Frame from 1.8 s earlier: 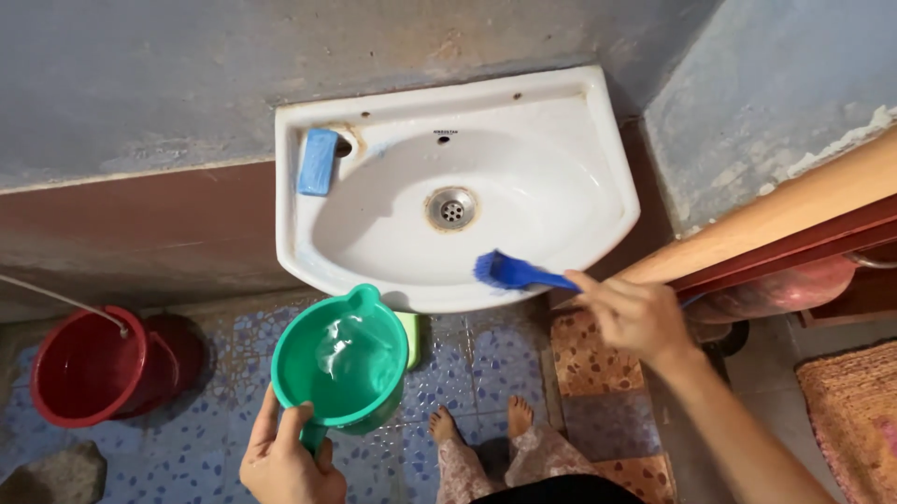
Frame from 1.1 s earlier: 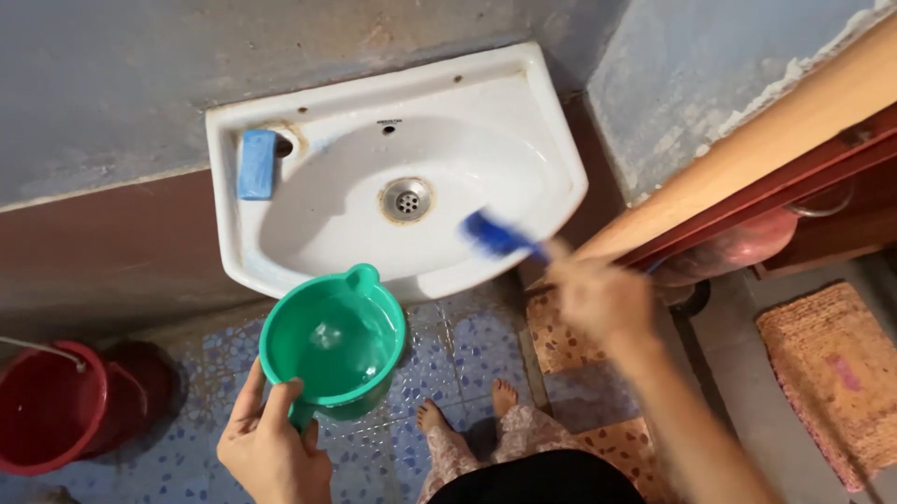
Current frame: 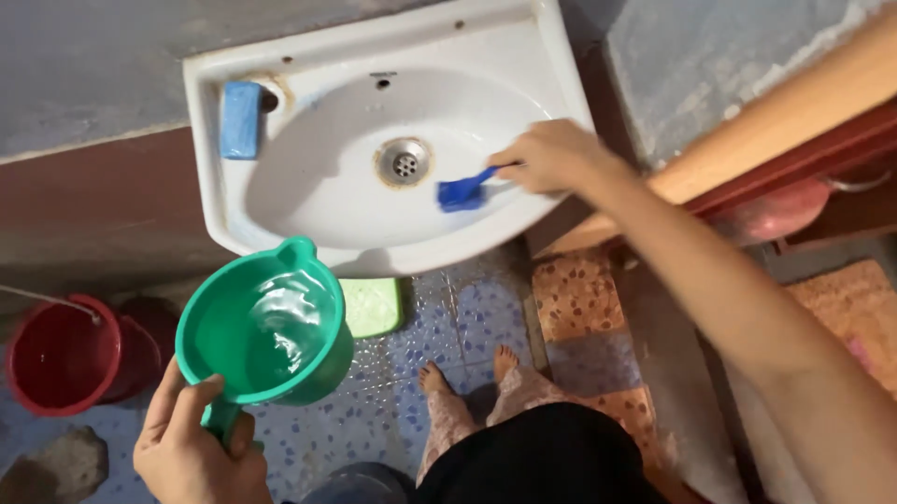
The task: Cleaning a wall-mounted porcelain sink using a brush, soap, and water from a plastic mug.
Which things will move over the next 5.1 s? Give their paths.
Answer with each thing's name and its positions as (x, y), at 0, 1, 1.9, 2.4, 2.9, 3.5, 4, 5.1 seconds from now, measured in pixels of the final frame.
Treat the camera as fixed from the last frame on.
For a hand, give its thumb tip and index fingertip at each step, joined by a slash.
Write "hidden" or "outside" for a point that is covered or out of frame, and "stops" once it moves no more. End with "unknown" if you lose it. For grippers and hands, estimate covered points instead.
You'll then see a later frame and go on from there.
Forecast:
green plastic mug: (265, 332) (187, 311) (204, 256) (180, 270) (198, 317) (204, 347) (269, 340) (287, 283)
blue scrub brush: (474, 186) (414, 187) (420, 165) (373, 231) (316, 219) (431, 218) (446, 227) (538, 149)
left hand: (218, 381)/(196, 341) (113, 362)/(96, 316) (140, 302)/(128, 265) (126, 323)/(107, 289) (146, 367)/(127, 331) (156, 394)/(138, 355) (214, 386)/(195, 348) (201, 297)/(202, 260)
right hand: (489, 189)/(479, 183) (432, 185)/(416, 177) (436, 173)/(431, 173) (406, 212)/(395, 214) (367, 208)/(353, 211) (453, 207)/(436, 211) (482, 202)/(461, 205) (546, 172)/(530, 173)

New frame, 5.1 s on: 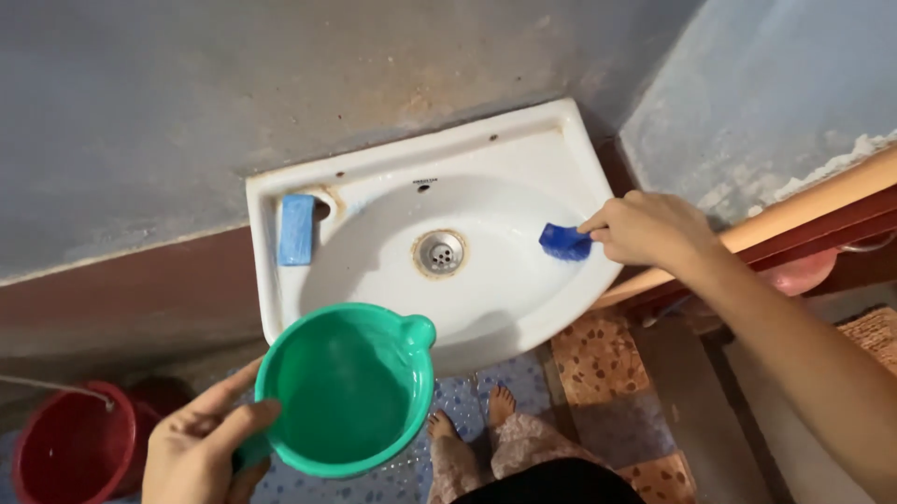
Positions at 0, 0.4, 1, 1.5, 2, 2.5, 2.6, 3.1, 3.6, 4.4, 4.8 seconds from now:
green plastic mug: (346, 391) (357, 325) (360, 292) (349, 308) (430, 270) (378, 259) (371, 259) (396, 267) (407, 259) (439, 224) (456, 180)
blue scrub brush: (575, 239) (562, 241) (495, 241) (506, 290) (566, 254) (567, 267) (522, 297) (574, 235) (527, 194) (526, 198) (569, 186)
left hand: (270, 416)/(267, 374) (289, 322)/(290, 283) (302, 284)/(299, 254) (298, 288)/(299, 262) (392, 242)/(392, 221) (324, 237)/(321, 208) (313, 240)/(310, 215) (345, 242)/(343, 221) (360, 242)/(356, 225) (401, 193)/(397, 175) (421, 147)/(415, 134)
right hand: (585, 263)/(567, 260) (566, 255)/(564, 257) (502, 251)/(495, 250) (527, 287)/(536, 292) (576, 260)/(586, 266) (568, 266)/(576, 281) (540, 288)/(545, 298) (595, 226)/(584, 227) (536, 203)/(533, 206) (551, 211)/(532, 198) (581, 193)/(574, 195)

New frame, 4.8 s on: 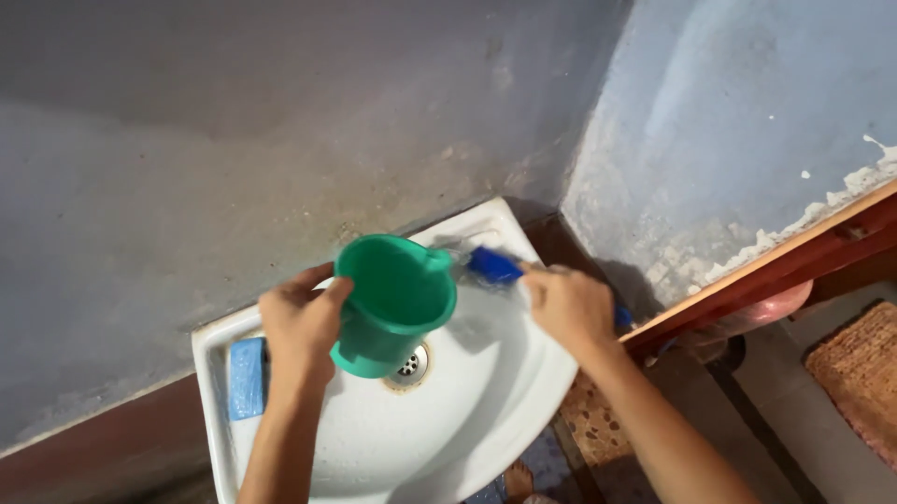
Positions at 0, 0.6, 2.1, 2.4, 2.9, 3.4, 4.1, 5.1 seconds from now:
green plastic mug: (391, 302) (414, 315) (358, 278) (355, 297) (310, 318) (281, 341) (213, 384) (141, 468)
blue scrub brush: (513, 273) (501, 242) (500, 215) (496, 211) (476, 210) (415, 238) (383, 249) (252, 347)
light blue soap bar: (247, 378) (247, 378) (247, 378) (247, 378) hidden hidden hidden (230, 390)
left hand: (347, 282)/(342, 264) (363, 296)/(367, 282) (315, 243)/(313, 236) (302, 278)/(303, 267) (258, 307)/(258, 297) (220, 338)/(222, 325) (146, 381)/(151, 365) (68, 473)/(74, 453)
right hand: (525, 281)/(520, 280) (520, 272)/(515, 240) (499, 243)/(492, 220) (499, 236)/(489, 219) (481, 193)/(498, 213) (425, 221)/(448, 235) (381, 238)/(407, 254) (253, 323)/(288, 331)

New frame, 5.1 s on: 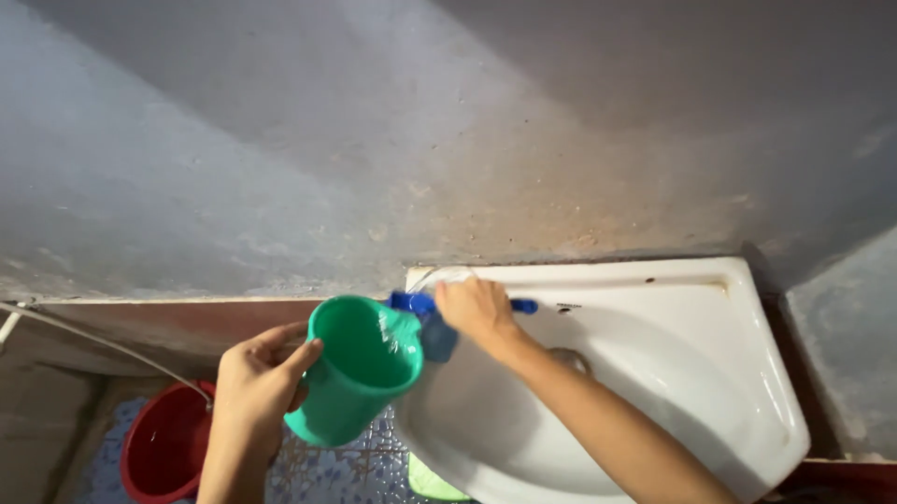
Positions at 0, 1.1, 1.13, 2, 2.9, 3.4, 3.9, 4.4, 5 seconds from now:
green plastic mug: (355, 367) outside (350, 503) (472, 442) (504, 479) (490, 389) (352, 449) outside (156, 499)
blue scrub brush: (435, 304) (415, 415) (418, 413) (542, 400) (558, 427) (588, 419) (519, 399) (225, 474) (190, 461)
light blue soap bar: (439, 337) (444, 361) stops
left hand: (314, 344)/(314, 329) (301, 491)/(285, 466) (307, 490)/(288, 464) (457, 399)/(440, 379) (527, 433)/(509, 429) (571, 404)/(563, 405) (308, 440)/(293, 420) outside outside
right hand: (446, 284)/(466, 303) (424, 408)/(436, 403) (422, 419)/(430, 407) (543, 396)/(544, 412) (560, 437)/(560, 427) (581, 423)/(591, 420) (512, 418)/(515, 390) (237, 486)/(235, 460) (198, 472)/(195, 455)

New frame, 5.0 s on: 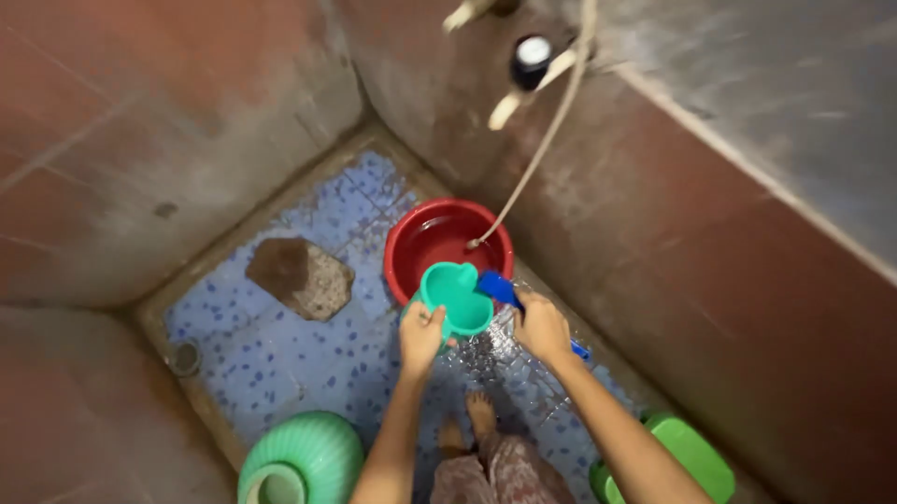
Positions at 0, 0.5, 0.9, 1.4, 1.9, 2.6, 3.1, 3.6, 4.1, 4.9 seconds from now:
green plastic mug: (455, 300) (426, 275) (438, 289) (472, 292) (550, 357) outside outside outside outside outside
blue scrub brush: (510, 298) (479, 265) (483, 271) (552, 317) (637, 408) outside outside outside outside outside
left hand: (443, 308)/(436, 319) (448, 274)/(438, 276) (462, 295)/(459, 291) (450, 301)/(447, 303) (512, 347)/(512, 348) outside outside outside outside outside
right hand: (515, 316)/(515, 295) (480, 283)/(485, 264) (486, 278)/(492, 275) (560, 327)/(550, 324) (637, 436)/(634, 421) outside outside outside outside outside

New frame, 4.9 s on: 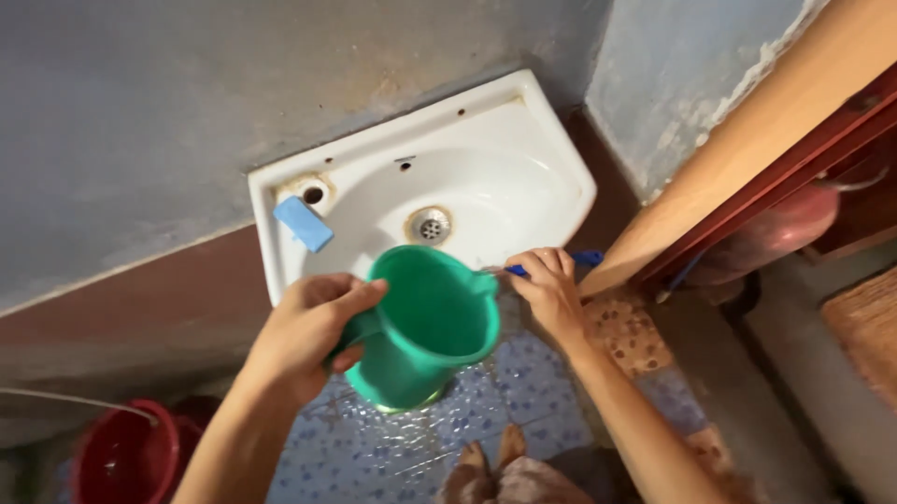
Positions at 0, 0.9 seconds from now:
green plastic mug: (423, 322) (545, 227)
blue scrub brush: (530, 267) (557, 201)
left hand: (376, 278)/(375, 304) (494, 187)/(503, 219)
right hand: (527, 271)/(499, 260) (599, 236)/(573, 207)

